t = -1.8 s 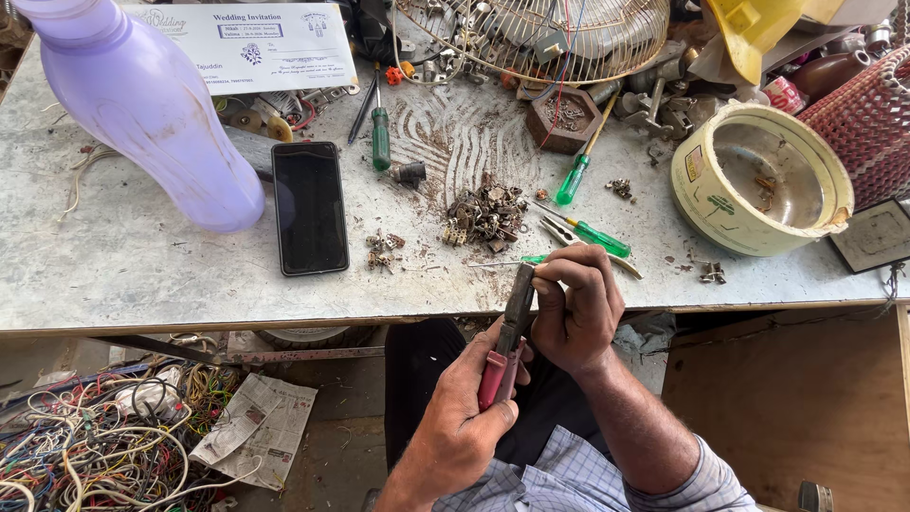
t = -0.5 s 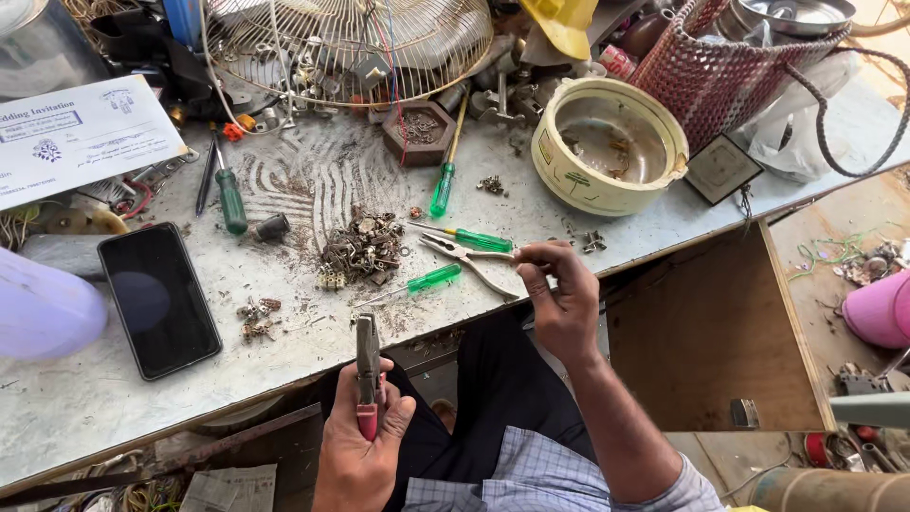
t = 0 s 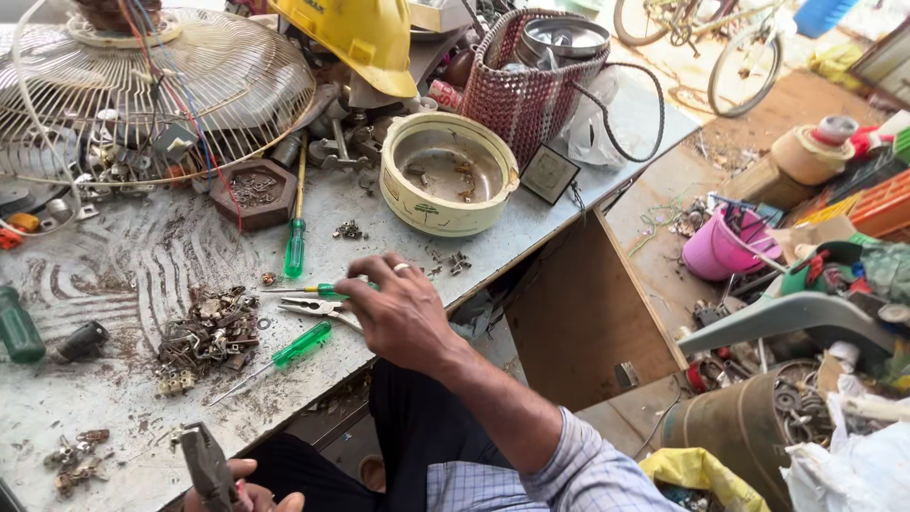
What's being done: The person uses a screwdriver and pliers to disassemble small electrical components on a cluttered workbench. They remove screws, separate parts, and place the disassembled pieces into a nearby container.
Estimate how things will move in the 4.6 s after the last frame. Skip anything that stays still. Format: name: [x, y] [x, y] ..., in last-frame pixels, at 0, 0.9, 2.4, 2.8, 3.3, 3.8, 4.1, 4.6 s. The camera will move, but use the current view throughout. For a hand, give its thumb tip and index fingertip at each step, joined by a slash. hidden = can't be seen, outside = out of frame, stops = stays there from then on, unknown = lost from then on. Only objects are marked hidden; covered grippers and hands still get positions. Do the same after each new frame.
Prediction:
red-handled combination pliers: [216, 481] [166, 481] [251, 471] [228, 484] [234, 496] outside outside outside
green-handled screwdriver with bare steel shaft: [282, 358] [337, 324] [695, 324] [323, 441] [290, 457] [321, 478] [330, 491] [325, 504]
small metal electrical terminal: [191, 428] hidden hidden [216, 427] [222, 449] [248, 485] [261, 506] outside
left hand: [280, 457]/[239, 435] [242, 433]/[202, 416] [281, 464]/[263, 449] [289, 489]/[267, 456] [293, 502]/[277, 474] [277, 490]/[248, 477] [265, 502]/[243, 488] [272, 505]/[250, 500]
right hand: [348, 304]/[341, 288] [357, 334]/[354, 312] [662, 310]/[682, 296] [331, 452]/[313, 430] [302, 469]/[281, 449] [331, 489]/[304, 464] [342, 506]/[315, 484] outside/[306, 499]

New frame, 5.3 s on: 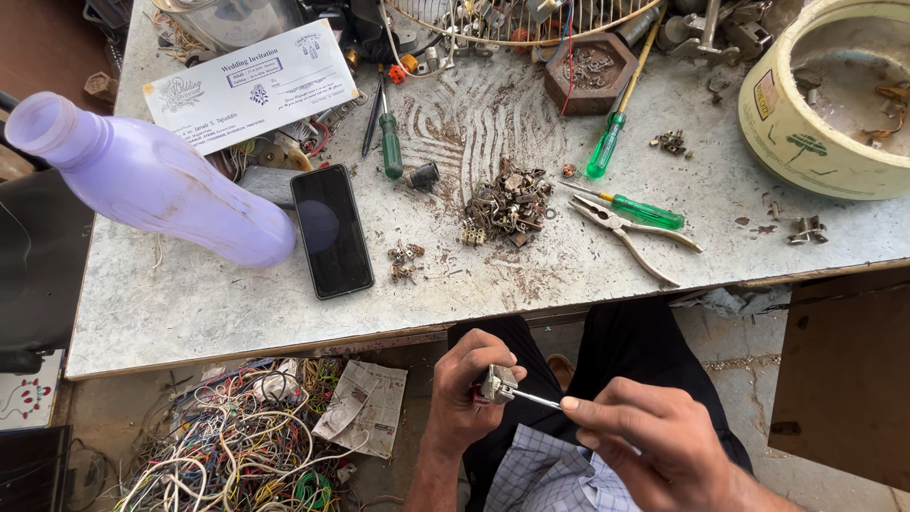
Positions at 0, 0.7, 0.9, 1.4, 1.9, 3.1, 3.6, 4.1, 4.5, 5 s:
red-handled combination pliers: [489, 387] [496, 382] [495, 380] [497, 379] [500, 379] [543, 393] [549, 388] [553, 385] [559, 386] [562, 384]
green-handled screwdriver with bare steel shaft: [573, 411] [587, 409] [588, 408] [588, 404] [597, 404] [626, 405] [626, 372] [626, 365] [631, 356] [625, 344]
small metal electrical terminal: [506, 390] [513, 384] [515, 383] [518, 379] [523, 377] [571, 372] [576, 362] [576, 355] stops
left hand: [526, 373]/[515, 363] [525, 373]/[517, 360] [517, 369]/[515, 356] [509, 368]/[513, 353] [513, 368]/[515, 356] [569, 409]/[564, 392] [575, 411]/[578, 387] [584, 413]/[589, 381] [589, 419]/[595, 387] [591, 419]/[590, 410]
right hand: [588, 432]/[568, 400] [579, 422]/[582, 387] [584, 417]/[577, 396] [585, 415]/[578, 382] [585, 413]/[588, 376] [579, 401]/[567, 355] [584, 392]/[571, 361] [589, 376]/[578, 355] stops

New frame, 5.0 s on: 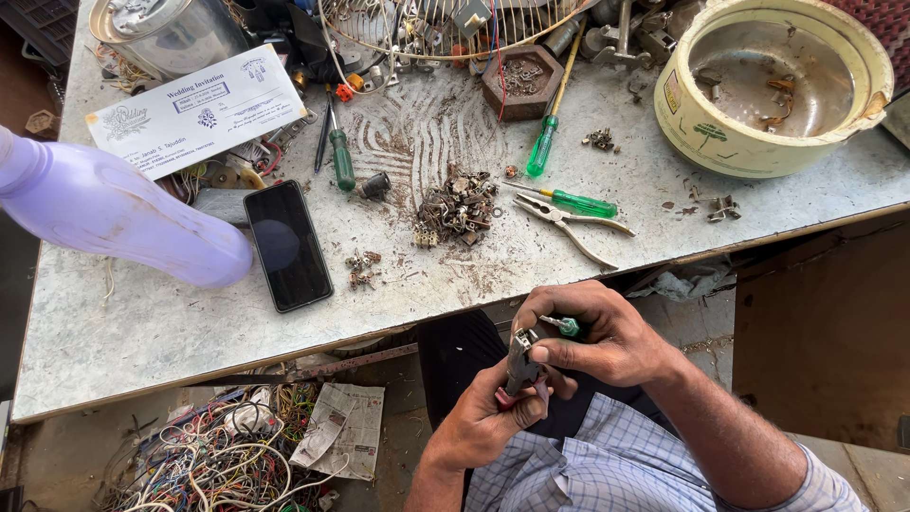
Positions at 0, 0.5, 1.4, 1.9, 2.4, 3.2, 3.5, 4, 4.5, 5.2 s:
red-handled combination pliers: [518, 373] [512, 374] [471, 378] [467, 377] [474, 380] [473, 375] [471, 376] [471, 373] [467, 375] [467, 380]
green-handled screwdriver with bare steel shaft: [564, 326] [561, 325] [544, 385] [555, 390] [573, 395] [567, 393] [559, 393] [564, 385] [547, 388] [552, 402]
small metal electrical terminal: [526, 337] [520, 341] [478, 363] [485, 377] [495, 382] [492, 379] [489, 380] [488, 373] [482, 373] [481, 383]
left hand: [545, 402]/[546, 394] [545, 391]/[546, 387] [514, 365]/[496, 361] [489, 350]/[476, 348] [483, 362]/[478, 347] [474, 363]/[474, 344] [472, 367]/[472, 345] [475, 358]/[473, 344] [487, 350]/[476, 346] [490, 352]/[478, 350]
right hand: [536, 353]/[523, 337] [532, 359]/[515, 335] [555, 400]/[541, 377] [574, 408]/[548, 380] [574, 403]/[559, 388] [569, 396]/[547, 395] [565, 411]/[546, 378] [578, 398]/[547, 375] [557, 406]/[537, 374] [559, 415]/[536, 387]

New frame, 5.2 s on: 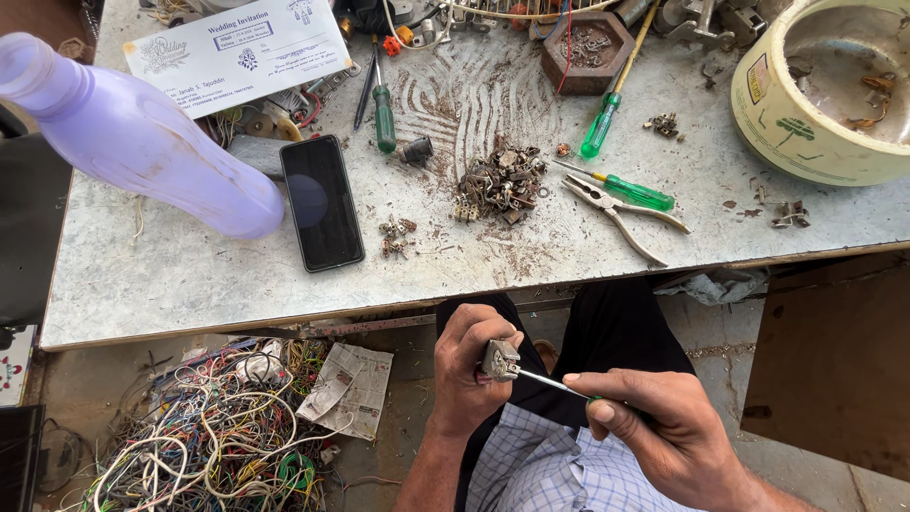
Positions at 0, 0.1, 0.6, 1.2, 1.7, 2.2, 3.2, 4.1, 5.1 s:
green-handled screwdriver with bare steel shaft: [587, 397] [587, 397] [583, 405] [577, 410] [576, 406] [574, 399] [572, 393] [573, 385] [572, 378]
small metal electrical terminal: [509, 367] [509, 367] [505, 380] [502, 390] [505, 383] [506, 378] [507, 373] [507, 363] [508, 356]
right hand: [593, 410]/[570, 379] [594, 411]/[571, 380] [587, 422]/[572, 388] [586, 426]/[562, 395] [583, 428]/[563, 392] [582, 422]/[563, 387] [582, 416]/[561, 380] [591, 405]/[562, 377] [585, 405]/[563, 371]

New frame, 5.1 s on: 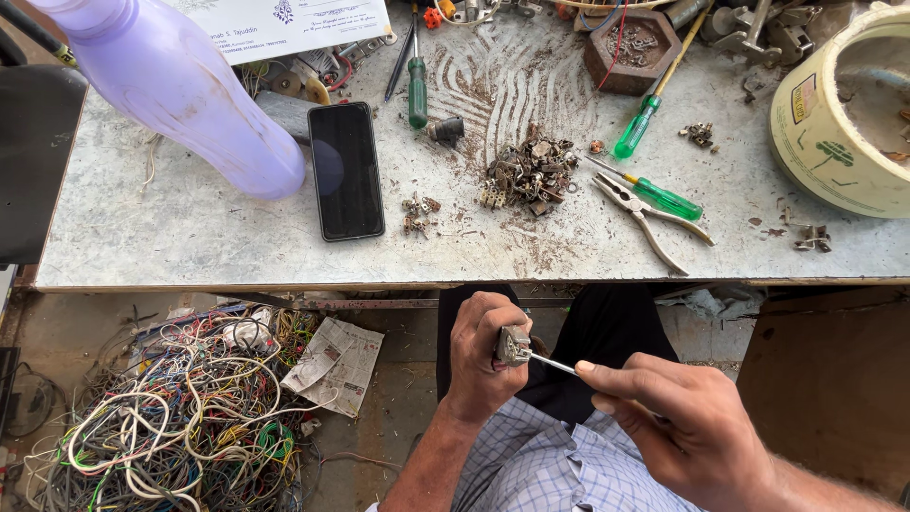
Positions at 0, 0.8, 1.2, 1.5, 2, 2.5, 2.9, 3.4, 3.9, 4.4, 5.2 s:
red-handled combination pliers: [510, 347] [511, 344] [510, 342] [507, 340] [529, 337] [531, 347] [534, 347] [535, 339] [517, 332] [479, 338] [473, 337]
green-handled screwdriver with bare steel shaft: [597, 378] [603, 378] [597, 366] [594, 360] [610, 310] [627, 248] [610, 239] [617, 231] stops
small metal electrical terminal: [522, 350] [523, 350] [519, 341] [516, 336] [534, 285] [541, 273] [549, 280] [564, 285] [597, 288] [551, 335] [550, 334]
left hand: [522, 333]/[524, 321] [527, 326]/[524, 320] [534, 323]/[525, 322] [533, 323]/[522, 320] [572, 354]/[561, 336] [562, 378]/[568, 358] [565, 386]/[569, 366] [555, 378]/[570, 350] [547, 352]/[556, 324] [536, 341]/[511, 319] [537, 340]/[511, 316]
right hand: [603, 406]/[585, 370] [605, 405]/[583, 371] [606, 393]/[581, 358] [614, 390]/[579, 352] [620, 328]/[605, 297] [626, 260]/[607, 245] [592, 273]/[587, 246] [565, 300]/[571, 281] [585, 293]/[590, 282] [555, 341]/[560, 326] [555, 343]/[559, 328]

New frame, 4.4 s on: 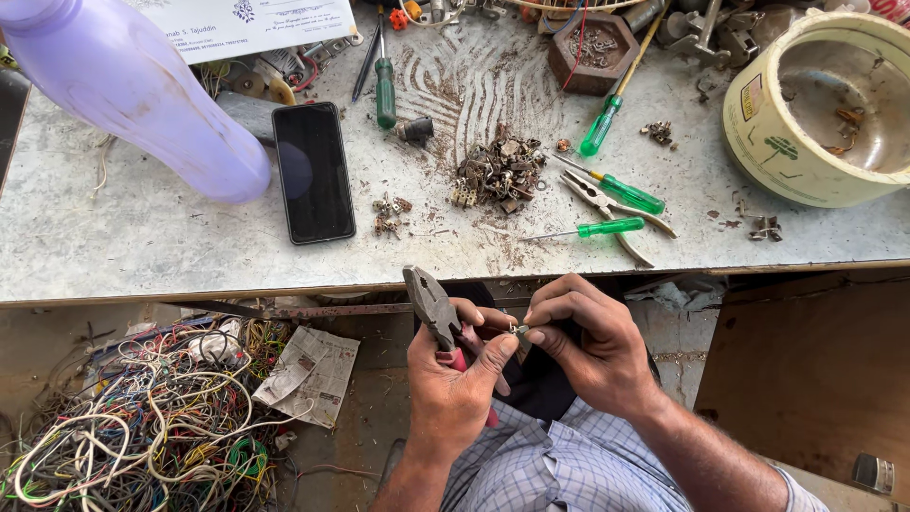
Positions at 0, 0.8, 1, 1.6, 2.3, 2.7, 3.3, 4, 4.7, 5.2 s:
red-handled combination pliers: [452, 338] [447, 338] [449, 339] [451, 333] [428, 325] [383, 327] [330, 339] [335, 339] [341, 335] [331, 339]
small metal electrical terminal: [519, 331] [518, 331] [521, 331] [522, 329] [583, 247] [486, 258] [486, 258] [486, 258] [481, 259] [379, 220]
left hand: [509, 339]/[483, 319] [510, 339]/[484, 316] [511, 339]/[484, 316] [508, 334]/[484, 313] [467, 319]/[456, 308] [424, 321]/[407, 304] [376, 326]/[353, 308] [382, 335]/[360, 305] [392, 341]/[366, 304] [380, 340]/[351, 302]
right hand: [527, 339]/[532, 324] [528, 341]/[531, 326] [530, 338]/[534, 325] [532, 327]/[532, 331] [582, 258]/[588, 252] [533, 264]/[537, 258] [424, 245]/[427, 241] [492, 260]/[491, 255] [505, 263]/[508, 253] [406, 220]/[414, 215]

